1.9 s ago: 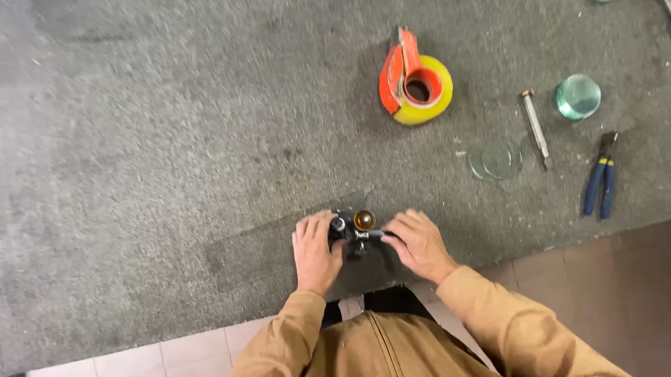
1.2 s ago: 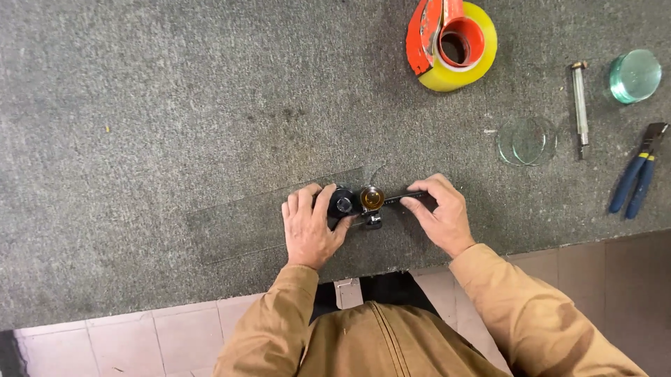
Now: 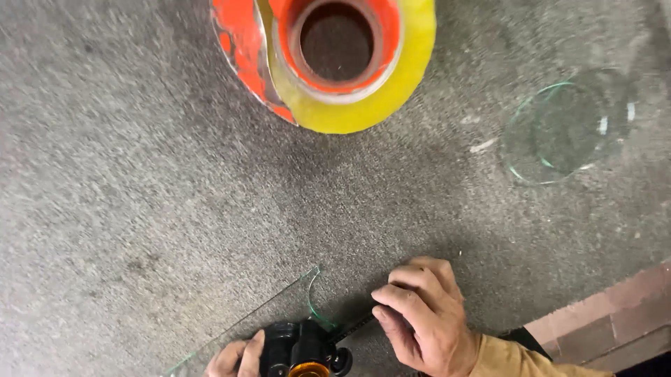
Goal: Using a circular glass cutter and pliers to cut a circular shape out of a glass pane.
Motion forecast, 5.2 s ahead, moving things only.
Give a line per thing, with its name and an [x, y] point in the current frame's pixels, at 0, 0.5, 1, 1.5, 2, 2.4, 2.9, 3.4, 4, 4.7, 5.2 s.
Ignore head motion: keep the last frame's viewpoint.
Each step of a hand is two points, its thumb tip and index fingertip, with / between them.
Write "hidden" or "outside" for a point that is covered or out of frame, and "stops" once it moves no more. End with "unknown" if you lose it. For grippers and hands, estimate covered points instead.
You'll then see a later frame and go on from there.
black circular glass cutter with amber knob: [309, 351] [311, 345] [310, 361] [314, 353] outside [285, 363] outside [318, 338] outside outside [308, 359]
clear glass strip: [252, 333] [252, 333] [252, 333] [252, 333] [252, 333] [252, 333] [252, 333] [236, 323] [223, 344] [223, 368] [221, 370]
left hand: [255, 343]/[256, 331] [296, 369]/[260, 339] outside/[249, 374] outside/[251, 375] outside/[257, 368] [296, 363]/[260, 347] outside outside outside outside outside
right hand: [380, 311]/[378, 296] [378, 311]/[377, 301] [383, 345]/[368, 333] outside outside outside outside [364, 365]/[389, 357] outside outside/[157, 376] [326, 361]/[380, 328]

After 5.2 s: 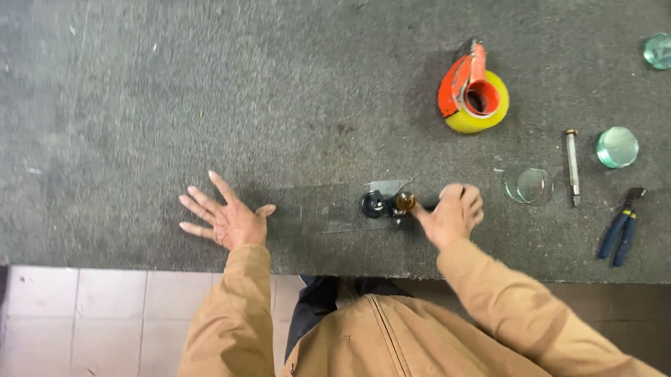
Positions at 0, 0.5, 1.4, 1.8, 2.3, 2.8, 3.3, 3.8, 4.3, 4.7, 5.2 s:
black circular glass cutter with amber knob: [394, 205] [394, 209] [458, 211] [391, 130] [369, 126] stops
clear glass strip: [320, 208] [352, 206] [352, 206] [352, 206] [352, 206] [323, 208] [338, 205] [357, 205] [372, 210] stops
silver pen-style glass cutter: [572, 167] [572, 167] [572, 167] [572, 167] [565, 164] [446, 232] [417, 231] [451, 224] [446, 250] [438, 259] [437, 258]
left hand: [270, 210]/[209, 173] [341, 217]/[320, 180] [452, 221]/[437, 206] [387, 147]/[383, 139] [326, 162]/[302, 155] [285, 202]/[244, 214] [302, 212]/[270, 207] [310, 209]/[279, 205] [327, 215]/[298, 208] stops
right hand: [409, 203]/[442, 198] [415, 192]/[433, 172] [506, 210]/[511, 208] [630, 240]/[636, 243] [563, 172]/[573, 171] [455, 245]/[452, 243] [423, 247]/[423, 243] [445, 240]/[448, 236] [436, 234]/[441, 238] [427, 237]/[431, 238] [426, 236]/[432, 243]

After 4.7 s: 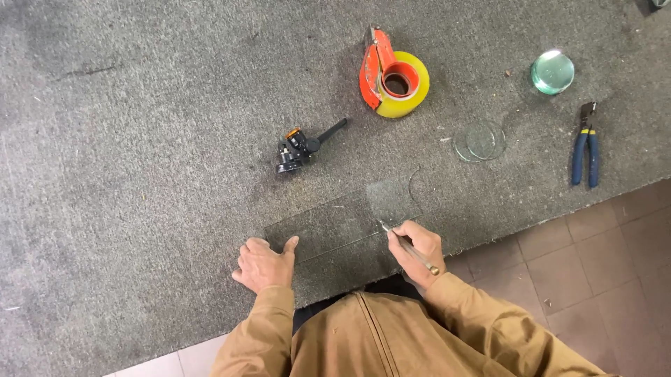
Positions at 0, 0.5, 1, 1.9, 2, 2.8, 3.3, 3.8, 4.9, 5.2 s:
clear glass strip: [341, 220] [341, 221] [340, 218] [285, 236] stops
silver pen-style glass cutter: [410, 249] [409, 248] [413, 257] [446, 190] [451, 180] [466, 171] stops
blue-handled pliers: [585, 145] [585, 145] [585, 145] [585, 145] [585, 145] [606, 163] [444, 321] [436, 318] [432, 312] [437, 331]
round clear glass piece: hidden hidden hidden [367, 209] [365, 210] [390, 228] [392, 244] [405, 250] [407, 250] [408, 260]
left hand: [296, 242]/[266, 248] [296, 245]/[266, 247] [291, 237]/[267, 249] [381, 208]/[362, 199] [392, 206]/[365, 193] [396, 238]/[396, 239] [399, 249]/[383, 240] [405, 254]/[388, 247] [407, 253]/[391, 245] [415, 262]/[391, 239]
right hand: [389, 234]/[394, 234] [389, 234]/[397, 238] [394, 244]/[404, 250] [460, 201]/[454, 189] [467, 192]/[462, 179] [585, 193]/[591, 187] [442, 346]/[433, 331] [434, 336]/[426, 326] [431, 323]/[425, 320] [435, 343]/[433, 334]

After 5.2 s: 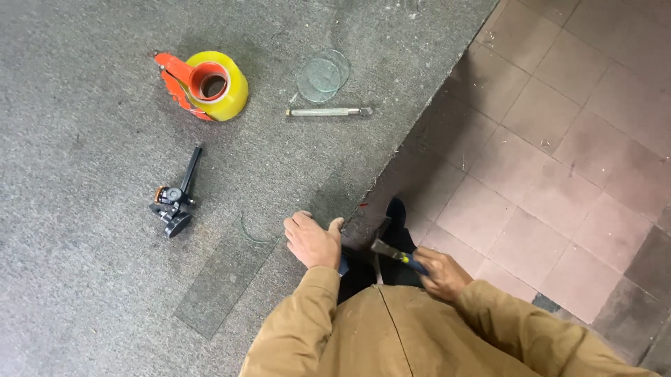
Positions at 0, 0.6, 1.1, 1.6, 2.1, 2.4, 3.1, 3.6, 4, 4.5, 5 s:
black circular glass cutter with amber knob: [176, 203] [176, 203] [176, 203] [176, 203] [176, 203] [176, 203] [176, 203] [176, 203] [176, 203] [181, 200] [230, 232]
clear glass strip: [221, 282] [221, 282] [221, 282] [221, 282] [221, 282] [221, 282] [221, 282] [221, 282] [221, 282] [245, 264] [240, 257]
blue-handled pliers: [409, 261] [394, 255] [389, 240] [391, 240] [414, 245] [398, 253] [453, 100] [416, 26] stops
round clear glass piece: [335, 224] [319, 216] [322, 217] [324, 216] [317, 225] [319, 214] [321, 81] [330, 70] stops
left hand: [343, 221]/[308, 218] [321, 206]/[313, 196] [327, 211]/[306, 207] [328, 211]/[304, 207] [325, 213]/[307, 215] [311, 209]/[309, 218] [325, 77]/[290, 82] [354, 64]/[311, 52] [253, 253]/[225, 257] [231, 287]/[214, 305] [218, 254]/[191, 252]
right hand: [418, 271]/[411, 265] [410, 273]/[391, 260] [404, 256]/[393, 253] [395, 247]/[395, 249] [423, 262]/[425, 257] [412, 272]/[398, 265] [457, 117]/[450, 111] [418, 48]/[417, 23] [333, 141]/[320, 138] [192, 184]/[183, 182] [255, 219]/[259, 218]

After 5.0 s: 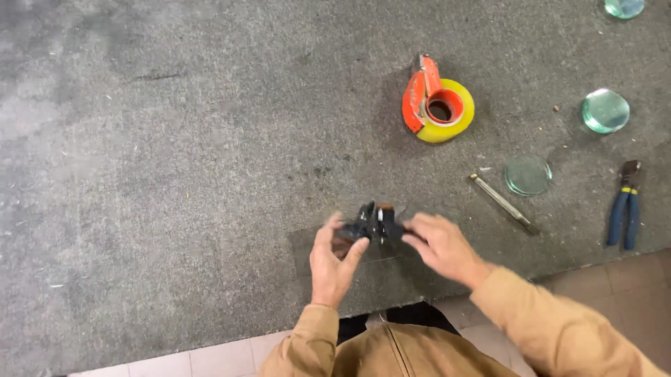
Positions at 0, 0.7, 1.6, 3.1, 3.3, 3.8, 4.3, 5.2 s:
black circular glass cutter with amber knob: [375, 227] [404, 250] [395, 242] [394, 237] [396, 239] [389, 233] [381, 226] [402, 233]
left hand: [366, 239]/[336, 215] [385, 258]/[382, 226] [384, 243]/[369, 224] [382, 251]/[376, 221] [382, 253]/[376, 221] [378, 234]/[381, 223] [368, 246]/[362, 235] [310, 249]/[253, 228]
right hand: [403, 236]/[403, 237] [428, 252]/[431, 249] [445, 227]/[441, 224] [446, 219]/[441, 211] [419, 230]/[416, 216] [363, 241]/[361, 241] unknown

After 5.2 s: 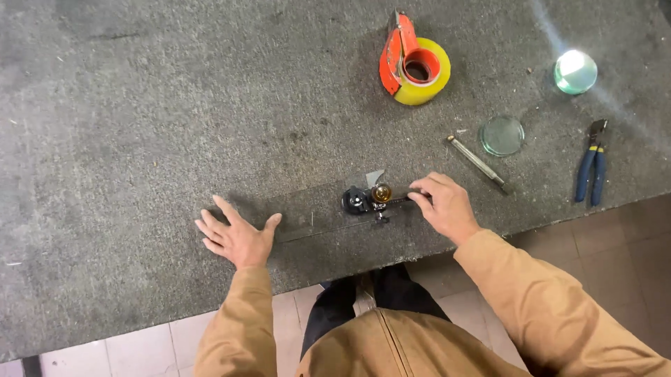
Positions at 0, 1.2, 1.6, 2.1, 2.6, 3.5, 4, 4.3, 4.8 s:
black circular glass cutter with amber knob: [373, 199] [328, 223] [336, 207] [370, 193] [373, 202] [364, 206] [386, 187] [349, 129] [337, 127]
clear glass strip: [320, 209] [301, 214] [314, 211] [331, 209] [320, 215] [320, 215] [320, 215] [320, 215] [313, 216]
silver pen-style glass cutter: [477, 162] [477, 162] [477, 162] [477, 162] [477, 162] [477, 162] [477, 158] [460, 175] [378, 208]
left hand: [279, 219]/[216, 198] [355, 285]/[348, 265] [387, 269]/[359, 230] [384, 265]/[360, 229] [356, 224]/[337, 196] [361, 215]/[349, 191] [379, 201]/[368, 188] [345, 140]/[331, 126] [272, 213]/[255, 214]
right hand: [411, 194]/[412, 191] [330, 242]/[315, 214] [316, 220]/[302, 175] [387, 184]/[410, 164] [392, 200]/[414, 189] [352, 209]/[353, 195] [470, 177]/[482, 162] [472, 189]/[478, 183] [397, 215]/[396, 210]

